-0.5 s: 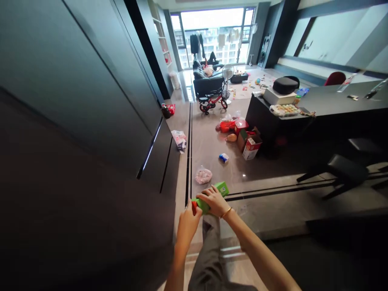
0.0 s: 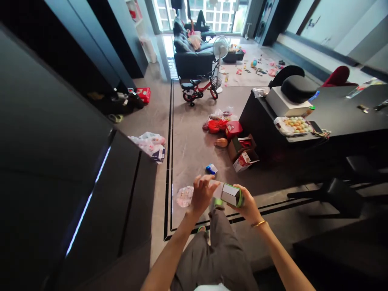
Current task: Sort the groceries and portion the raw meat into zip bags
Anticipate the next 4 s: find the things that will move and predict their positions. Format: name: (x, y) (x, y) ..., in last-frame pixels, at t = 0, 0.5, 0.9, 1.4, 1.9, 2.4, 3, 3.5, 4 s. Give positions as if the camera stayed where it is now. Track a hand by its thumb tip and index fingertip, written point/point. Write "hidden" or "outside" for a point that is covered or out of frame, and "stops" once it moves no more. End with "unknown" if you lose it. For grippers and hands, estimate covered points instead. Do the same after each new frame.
green zip bag box: (229, 196) (213, 129) (201, 103) (205, 101) (204, 117) (205, 139) stops
left hand: (212, 187)/(220, 181) (210, 116)/(212, 117) (198, 88)/(199, 85) (205, 90)/(206, 91) (205, 107)/(205, 108) (205, 116)/(204, 117) (203, 116)/(203, 117) (202, 114)/(201, 114) (201, 114)/(200, 115)
right hand: (231, 201)/(233, 185) (215, 125)/(215, 116) (199, 94)/(200, 89) (205, 94)/(207, 92) (204, 112)/(206, 110) (205, 132)/(207, 131) (203, 118)/(202, 120) (202, 119)/(202, 120) (201, 114)/(201, 115)

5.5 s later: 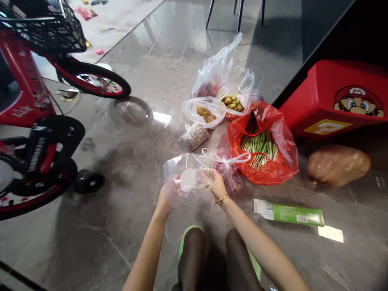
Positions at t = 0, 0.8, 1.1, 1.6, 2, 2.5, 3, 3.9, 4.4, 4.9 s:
clear zip bag: (190, 178) (179, 182) (182, 177) (185, 175) (176, 171) (169, 175) stops
left hand: (174, 176)/(179, 178) (160, 175)/(167, 181) (165, 173)/(161, 172) (186, 191)/(181, 177) (179, 187)/(173, 174) (204, 175)/(209, 172) (222, 171)/(219, 171) (204, 158)/(204, 156) (191, 166)/(189, 161) (210, 176)/(206, 180)
right hand: (201, 175)/(205, 171) (201, 189)/(203, 184) (197, 186)/(200, 183) (194, 192)/(198, 185) (209, 179)/(211, 180) (224, 168)/(227, 165) (230, 173)/(230, 173) (236, 175)/(238, 168) (255, 191)/(257, 187) (238, 214)/(251, 196)

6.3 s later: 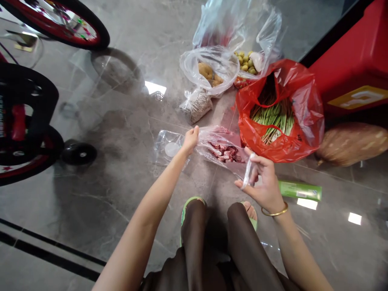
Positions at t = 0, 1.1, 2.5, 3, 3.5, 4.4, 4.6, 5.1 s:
left hand: (200, 127)/(200, 135) (209, 151)/(210, 148) (204, 131)/(199, 136) (200, 139)/(199, 143) (208, 152)/(205, 162) (209, 139)/(205, 150) (209, 144)/(201, 140) (218, 131)/(216, 133)
right hand: (236, 181)/(249, 161) (228, 162)/(233, 162) (243, 150)/(240, 155) (240, 156)/(236, 159) (249, 165)/(245, 175) (249, 157)/(245, 170) (250, 159)/(249, 163) (244, 146)/(245, 151)

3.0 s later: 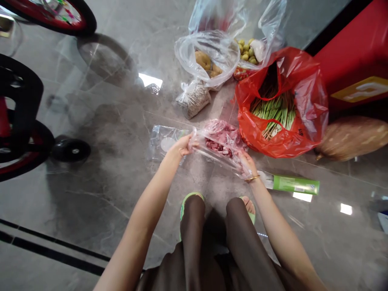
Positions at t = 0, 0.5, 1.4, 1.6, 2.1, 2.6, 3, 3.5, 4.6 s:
clear zip bag: (166, 143) (166, 143) (166, 143) (166, 143) (166, 143) (166, 143) (163, 144) (164, 144) (171, 157)
plastic bag of raw meat: (221, 143) (223, 144) (223, 143) (224, 143) (227, 145) (225, 145) (212, 148) stops
left hand: (198, 134)/(197, 138) (207, 147)/(203, 157) (207, 134)/(203, 146) (207, 139)/(199, 135) (217, 126)/(215, 128) (202, 138)/(193, 132) (183, 152)/(186, 148) (176, 159)/(176, 144) (197, 159)/(203, 151)
right hand: (239, 151)/(235, 154) (248, 161)/(244, 170) (249, 152)/(244, 166) (249, 155)/(248, 158) (244, 141)/(244, 147) (233, 155)/(230, 150) (224, 156)/(224, 147) (223, 155)/(224, 150) (214, 154)/(216, 147)

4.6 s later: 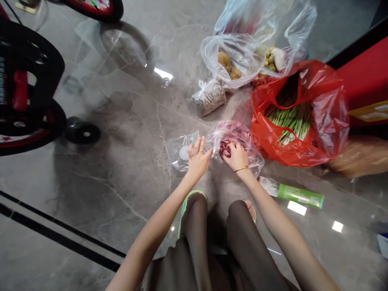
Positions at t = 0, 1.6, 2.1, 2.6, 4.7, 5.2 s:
clear zip bag: (183, 152) (189, 151) (197, 158) (195, 156) (197, 157) (201, 156)
handful of raw meat pieces: (226, 149) (212, 154) (202, 154) (193, 154) stops
left hand: (207, 158)/(213, 150) (203, 170)/(202, 147) (206, 177)/(205, 155) (203, 174)/(202, 151) (203, 172)/(200, 150) (209, 172)/(208, 151)
right hand: (224, 154)/(227, 147) (205, 156)/(206, 153) unknown

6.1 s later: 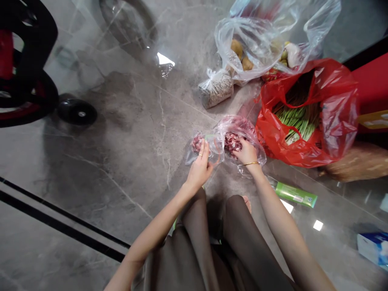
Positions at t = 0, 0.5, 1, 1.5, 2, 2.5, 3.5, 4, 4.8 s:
handful of raw meat pieces: (234, 144) (215, 152) hidden hidden hidden hidden hidden hidden hidden
left hand: (209, 163)/(208, 140) (207, 166)/(208, 142) (201, 172)/(205, 148) (207, 169)/(209, 145) (205, 167)/(207, 143) (204, 170)/(205, 145) (212, 166)/(218, 149) (239, 173)/(240, 171) (237, 129)/(246, 125)
right hand: (234, 149)/(235, 141) (217, 152)/(212, 147) unknown

